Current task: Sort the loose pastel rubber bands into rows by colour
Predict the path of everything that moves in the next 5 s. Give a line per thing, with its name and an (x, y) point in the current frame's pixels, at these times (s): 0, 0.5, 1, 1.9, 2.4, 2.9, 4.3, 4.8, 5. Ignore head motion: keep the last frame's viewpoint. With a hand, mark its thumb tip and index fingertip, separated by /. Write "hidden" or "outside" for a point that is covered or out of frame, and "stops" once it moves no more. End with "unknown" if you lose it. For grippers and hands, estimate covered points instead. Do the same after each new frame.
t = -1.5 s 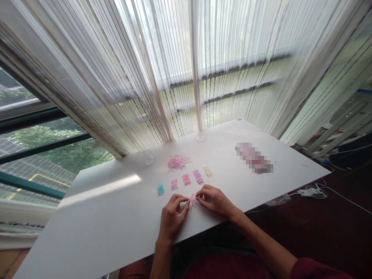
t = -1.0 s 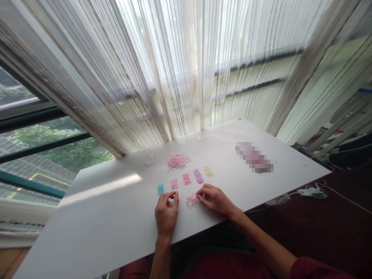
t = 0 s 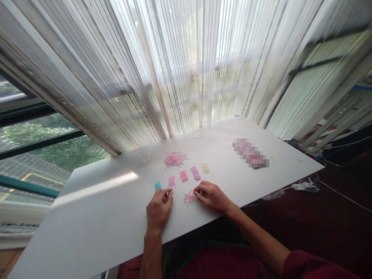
left hand: (169, 194)/(172, 191) (168, 195)/(172, 191) (169, 195)/(173, 188) (184, 202)/(185, 201) (183, 201)/(185, 201) (184, 201)/(185, 202) (184, 202)/(188, 199) stops

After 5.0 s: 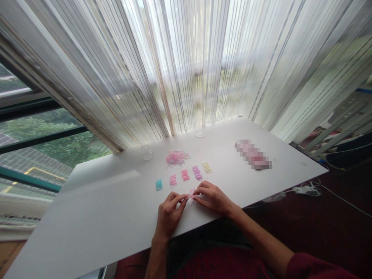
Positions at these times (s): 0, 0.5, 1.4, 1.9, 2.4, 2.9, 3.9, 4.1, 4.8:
pink rubber band: (189, 196) (189, 196) (184, 180) (184, 180) (184, 180) (184, 180) (184, 180) (184, 180) hidden
left hand: (186, 200)/(188, 197) (186, 200)/(188, 197) (183, 181)/(183, 179) (183, 182)/(184, 179) (183, 181)/(185, 179) (182, 181)/(183, 180) (182, 182)/(182, 179) (183, 181)/(184, 179) (190, 204)/(190, 201)
right hand: (194, 197)/(192, 197) (195, 196)/(194, 197) (197, 190)/(195, 192) (197, 191)/(195, 192) (197, 191)/(195, 193) (197, 191)/(195, 193) (197, 191)/(195, 193) (197, 191)/(196, 193) (198, 198)/(198, 198)

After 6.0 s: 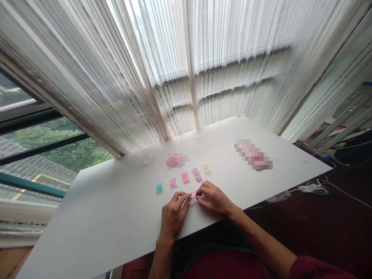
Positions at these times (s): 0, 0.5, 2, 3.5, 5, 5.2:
light pink rubber band: hidden (189, 198) (172, 188) hidden hidden hidden
pink rubber band: hidden hidden hidden (188, 198) (183, 183) (183, 181)
left hand: (189, 199)/(192, 194) (188, 200)/(189, 199) (170, 190)/(170, 189) (186, 200)/(187, 196) (181, 184)/(182, 183) (181, 181)/(182, 180)
right hand: (198, 197)/(197, 198) (198, 196)/(197, 198) (197, 195)/(195, 198) (196, 199)/(194, 200) (197, 193)/(194, 192) (197, 193)/(195, 194)

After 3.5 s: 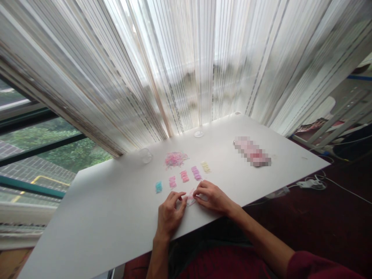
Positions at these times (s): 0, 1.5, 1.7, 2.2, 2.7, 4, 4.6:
pink rubber band: (187, 197) (182, 182) (182, 180) (181, 180) hidden hidden hidden
left hand: (185, 198)/(186, 194) (180, 183)/(181, 182) (181, 180)/(181, 179) (179, 183)/(180, 179) (184, 201)/(185, 197) (186, 200)/(187, 197) (187, 196)/(189, 196)
right hand: (195, 197)/(193, 198) (197, 191)/(193, 190) (197, 192)/(194, 192) (197, 191)/(194, 192) (197, 195)/(195, 195) (198, 192)/(197, 193) (199, 189)/(198, 190)

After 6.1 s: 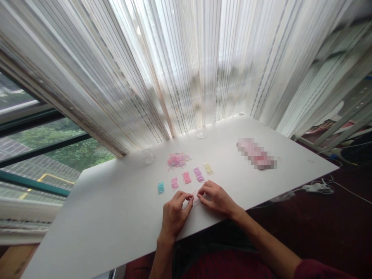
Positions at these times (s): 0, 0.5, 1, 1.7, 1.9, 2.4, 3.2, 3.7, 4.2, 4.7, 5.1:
blue rubber band: (193, 197) (159, 192) (158, 192) hidden hidden hidden hidden hidden hidden hidden hidden
pink rubber band: hidden hidden hidden hidden hidden hidden hidden (194, 196) (165, 192) (173, 188) (187, 184)
left hand: (191, 198)/(193, 198) (160, 193)/(160, 193) (157, 192)/(158, 192) (178, 196)/(180, 195) (191, 197)/(192, 196) (193, 197)/(194, 197) (191, 197)/(192, 193) (192, 198)/(194, 197) (165, 194)/(165, 192) (173, 190)/(173, 188) (185, 185)/(187, 183)

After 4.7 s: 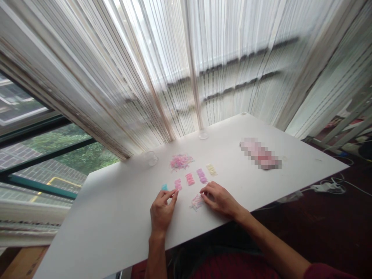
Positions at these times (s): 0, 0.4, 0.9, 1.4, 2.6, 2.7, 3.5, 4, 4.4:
pink rubber band: (177, 190) (190, 185) (190, 186) (190, 185) hidden hidden hidden hidden hidden
pale pink rubber band: hidden hidden hidden hidden hidden hidden hidden (197, 196) (192, 190)
left hand: (177, 192)/(177, 190) (189, 187)/(190, 185) (188, 188)/(189, 187) (189, 187)/(189, 187) (194, 200)/(195, 201) (195, 200)/(196, 201) (196, 200)/(196, 193) (195, 197)/(196, 197) (191, 191)/(192, 190)

